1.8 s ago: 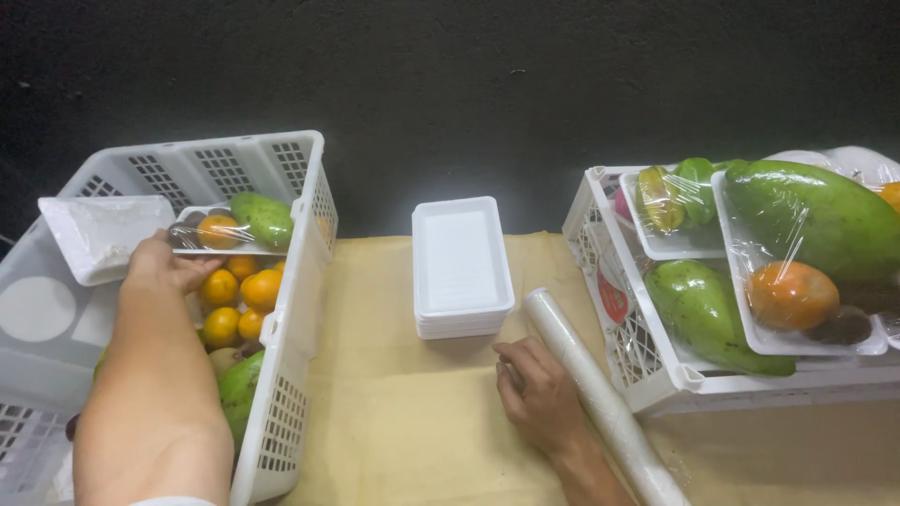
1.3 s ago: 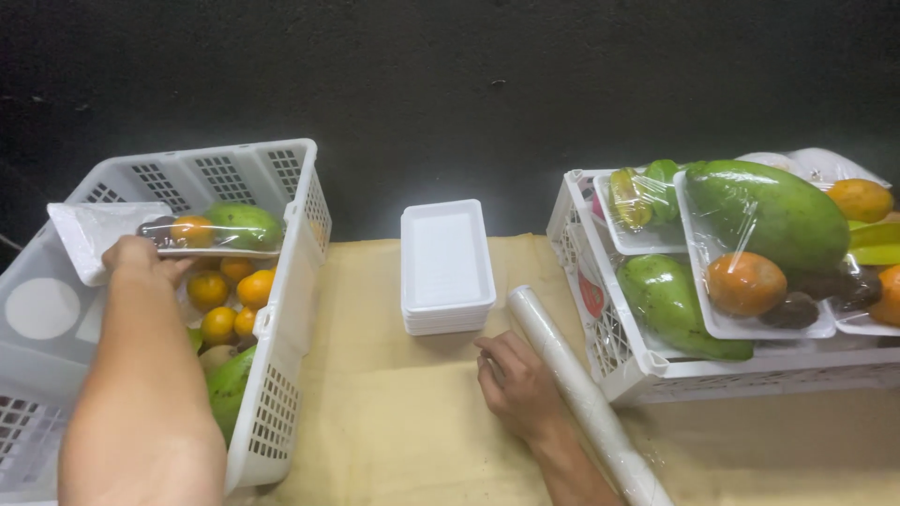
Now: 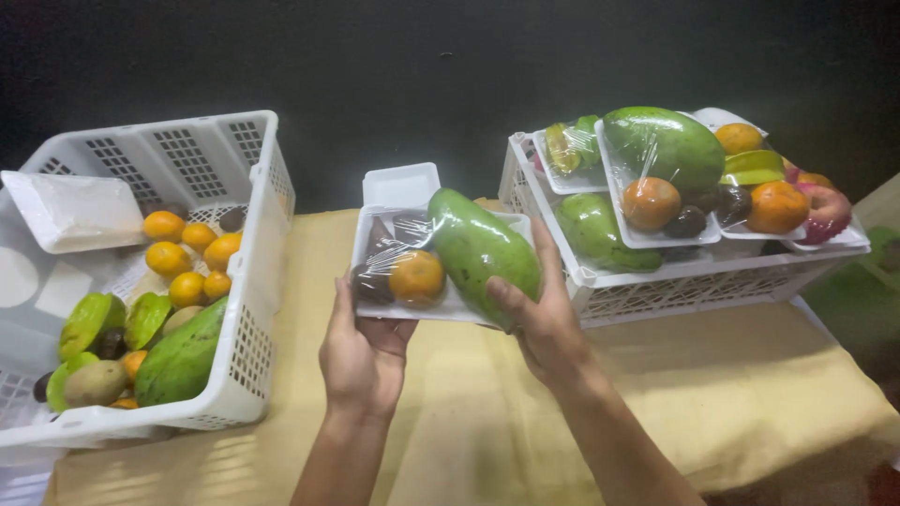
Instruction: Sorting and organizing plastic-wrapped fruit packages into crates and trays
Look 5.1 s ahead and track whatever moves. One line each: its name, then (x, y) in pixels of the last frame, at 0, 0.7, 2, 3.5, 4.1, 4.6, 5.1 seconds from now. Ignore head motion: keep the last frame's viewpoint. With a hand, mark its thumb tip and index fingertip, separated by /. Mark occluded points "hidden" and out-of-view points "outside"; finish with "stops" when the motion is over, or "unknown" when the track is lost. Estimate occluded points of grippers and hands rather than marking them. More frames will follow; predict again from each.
wrapped tray with green mango, orange and dark fruit: (443, 263) (703, 135) (723, 83) (709, 107) (696, 106) stops
left hand: (338, 280)/(365, 252) (597, 208)/(583, 165) (593, 256)/(582, 216) (589, 256)/(578, 215) (588, 265)/(576, 223) (465, 214)/(476, 200) (342, 284)/(345, 238)
right hand: (493, 280)/(537, 217) (791, 127)/(774, 121) (783, 56)/(791, 56) (744, 100)/(759, 88) (552, 232)/(576, 146) (470, 278)/(474, 262) (422, 313)/(423, 308)

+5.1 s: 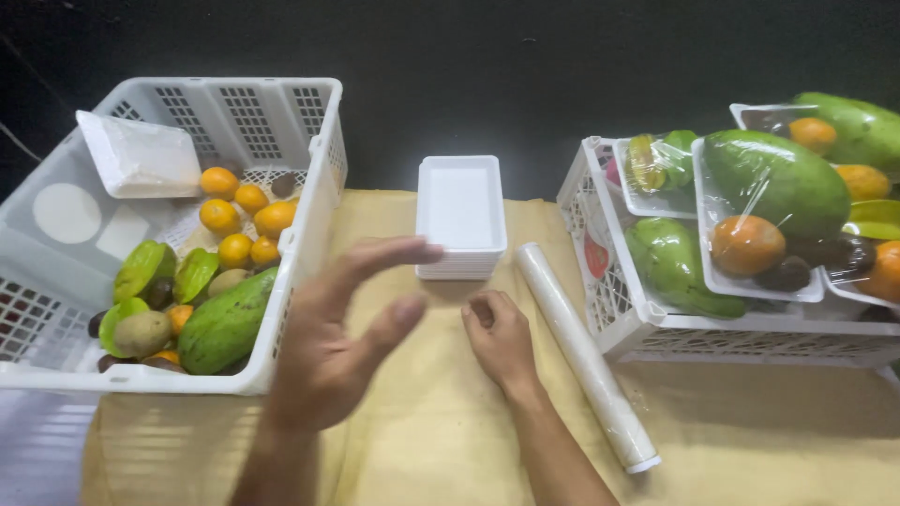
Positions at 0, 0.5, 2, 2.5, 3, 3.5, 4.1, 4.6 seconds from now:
wrapped tray with two oranges and dark fruits: (142, 156) (140, 160) (107, 67) (417, 266) (420, 336) (448, 286) (541, 246) (539, 243)
left hand: (416, 290)/(424, 239) (126, 145)/(70, 140) (121, 73)/(74, 29) (398, 316)/(417, 301) (384, 375)/(420, 360) (406, 291)/(414, 261) (493, 204)/(527, 199) (475, 207)/(501, 201)
right hand: (468, 312)/(468, 307) (461, 313)/(462, 309) (463, 310)/(466, 305) (549, 287)/(476, 274) (505, 292)/(457, 276) (522, 297)/(496, 265) (596, 287)/(584, 256) (581, 288)/(605, 251)

